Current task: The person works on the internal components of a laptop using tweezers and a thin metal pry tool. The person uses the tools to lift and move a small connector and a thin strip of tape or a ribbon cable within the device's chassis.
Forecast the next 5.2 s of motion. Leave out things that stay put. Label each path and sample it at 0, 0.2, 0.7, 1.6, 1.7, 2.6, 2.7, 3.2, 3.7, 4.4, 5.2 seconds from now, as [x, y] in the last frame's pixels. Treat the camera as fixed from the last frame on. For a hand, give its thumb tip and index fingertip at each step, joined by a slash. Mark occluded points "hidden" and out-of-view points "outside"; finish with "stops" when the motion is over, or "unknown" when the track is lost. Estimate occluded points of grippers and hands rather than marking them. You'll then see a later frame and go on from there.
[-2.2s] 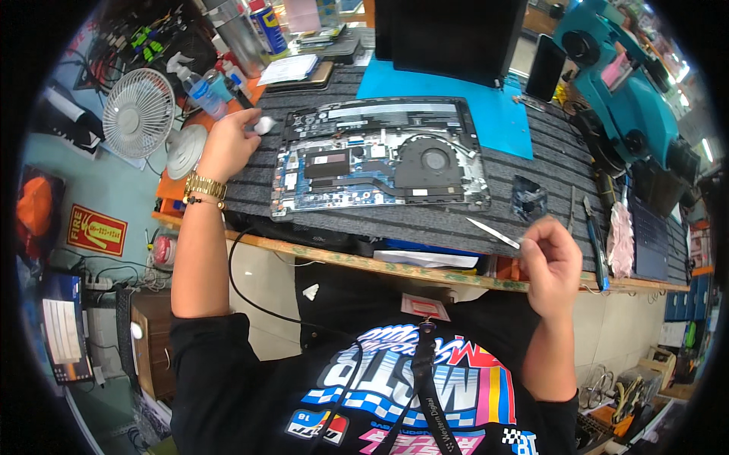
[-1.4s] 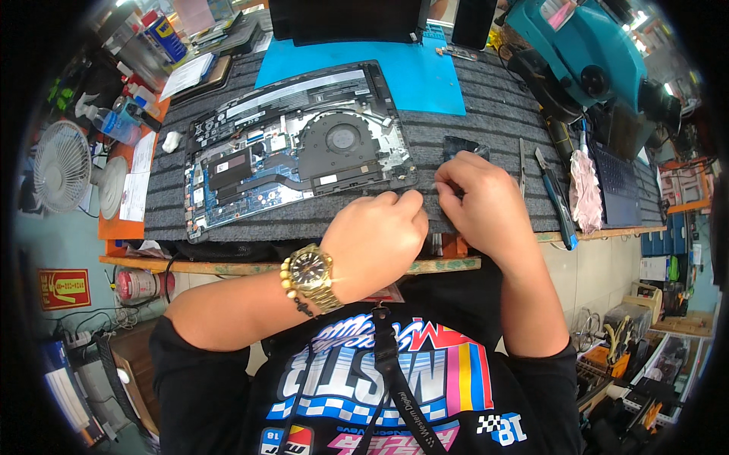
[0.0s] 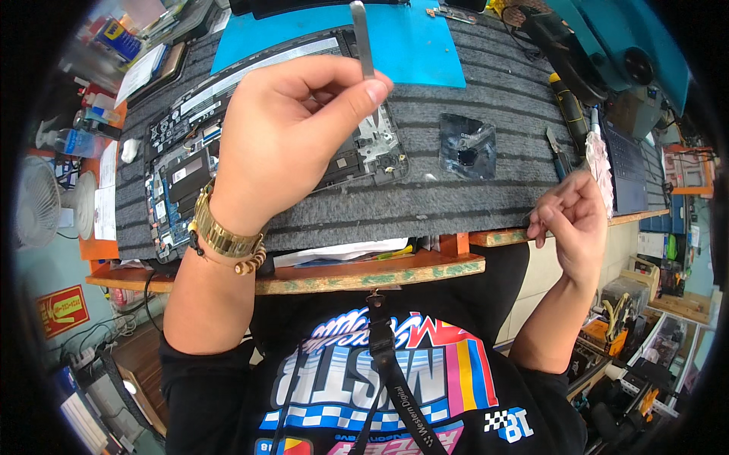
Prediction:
flat-handled steel tweezers: [366, 57] [358, 75] [399, 122] [374, 108] [376, 109] [397, 124] [397, 125] [397, 124] [403, 124] stops
long pointed steel tweezers: [558, 196] [544, 182] [510, 172] [488, 170] [483, 170] [470, 174] [469, 174] [465, 193] [465, 202] [454, 209] [450, 210]
tiny white cotton tuft: [429, 177] [429, 177] [429, 177] [411, 168] [407, 164] hidden hidden hidden hidden hidden hidden
left hand: [376, 91]/[379, 87] [379, 105]/[372, 103] [405, 148]/[402, 144] [385, 134]/[379, 126] [388, 136]/[382, 128] [399, 143]/[393, 136] [399, 143]/[394, 133] [398, 142]/[391, 137] [405, 141]/[394, 138] [408, 142]/[398, 134] [408, 138]/[397, 130]
right hand: [541, 205]/[557, 185] [523, 213]/[537, 170] [472, 176]/[478, 168] [437, 167]/[445, 165] [431, 167]/[437, 167] [422, 164]/[431, 163] [425, 163]/[434, 163] [429, 173]/[440, 168] [431, 181]/[439, 174] [425, 188]/[433, 184] [422, 187]/[429, 182]

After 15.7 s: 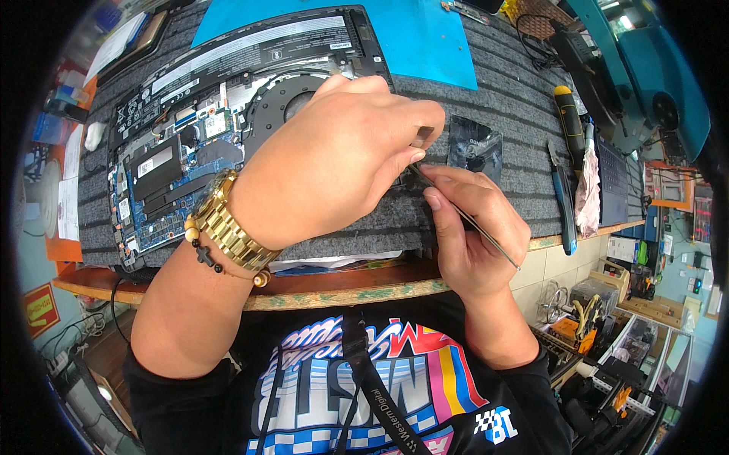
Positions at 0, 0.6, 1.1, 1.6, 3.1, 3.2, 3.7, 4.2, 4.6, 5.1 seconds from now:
flat-handled steel tweezers: [420, 140] [417, 138] [414, 135] [417, 135] [421, 140] [420, 140] [413, 127] [397, 90] [387, 69] [378, 67]
long pointed steel tweezers: [467, 216] [467, 217] [466, 217] [464, 220] [457, 234] [459, 231] [473, 216] [519, 230] [589, 180] [554, 133]
left hand: [407, 154]/[411, 148] [411, 153]/[410, 145] [406, 152]/[405, 143] [411, 152]/[409, 146] [411, 155]/[412, 149] [411, 155]/[412, 149] [409, 146]/[407, 138] [411, 120]/[406, 111] [413, 101]/[398, 100] [403, 91]/[391, 98]
right hand: [424, 192]/[435, 188] [425, 191]/[435, 189] [425, 191]/[435, 189] [423, 193]/[436, 189] [417, 205]/[432, 195] [419, 203]/[435, 194] [430, 195]/[445, 189] [486, 209]/[500, 203] [612, 174]/[587, 166] [578, 107]/[573, 93]

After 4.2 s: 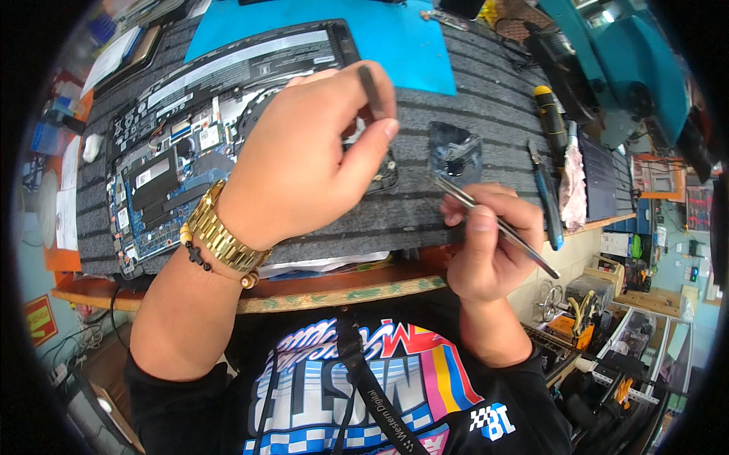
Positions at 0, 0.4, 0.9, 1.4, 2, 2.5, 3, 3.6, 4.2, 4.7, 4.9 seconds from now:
flat-handled steel tweezers: [375, 100] [364, 81] [357, 79] [345, 55] [365, 78] [343, 97] [351, 133] [356, 144] [361, 157] [367, 161] [368, 159]
long pointed steel tweezers: [498, 225] [571, 174] [534, 131] [550, 194] [523, 174] [438, 80] [429, 100] [423, 107] [436, 138] [443, 132] [455, 122]
left hand: [389, 127]/[384, 119] [389, 110]/[376, 109] [380, 101]/[370, 108] [357, 75]/[365, 100] [365, 100]/[358, 120] [361, 109]/[356, 126] [363, 148]/[363, 151] [366, 153]/[371, 146] [369, 165]/[372, 153] [374, 171]/[377, 160] [374, 168]/[381, 159]
right hand: [464, 207]/[478, 200] [594, 168]/[568, 161] [557, 105]/[551, 91] [587, 176]/[568, 165] [516, 173]/[512, 152] [418, 99]/[410, 111] [408, 122]/[398, 126] [402, 133]/[400, 131] [412, 160]/[409, 154] [416, 156]/[408, 148] [424, 148]/[419, 144]

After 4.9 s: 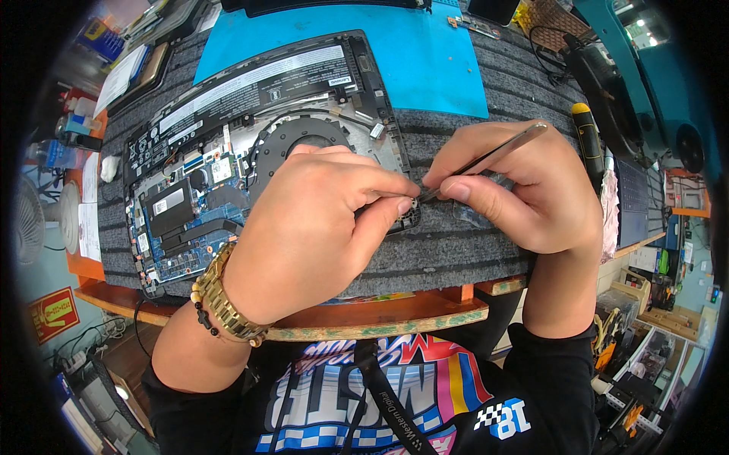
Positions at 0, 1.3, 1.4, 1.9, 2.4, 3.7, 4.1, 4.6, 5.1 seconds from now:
flat-handled steel tweezers: [390, 196] [395, 155] [401, 163] [404, 174] [405, 174] [398, 169] stops
long pointed steel tweezers: [485, 160] [466, 269] [462, 269] [460, 267] [456, 267] [445, 270] stops
left hand: [396, 207]/[403, 196] [400, 176]/[402, 169] [402, 179]/[403, 174] [408, 188]/[409, 182] [410, 191]/[412, 183] [410, 186]/[411, 179] [409, 188]/[410, 180] [405, 183]/[403, 182] [407, 186]/[403, 184]
right hand: [449, 190]/[444, 184] [441, 237]/[446, 238] [437, 237]/[444, 235] [436, 238]/[442, 236] [434, 237]/[440, 235] [426, 243]/[429, 235] stops

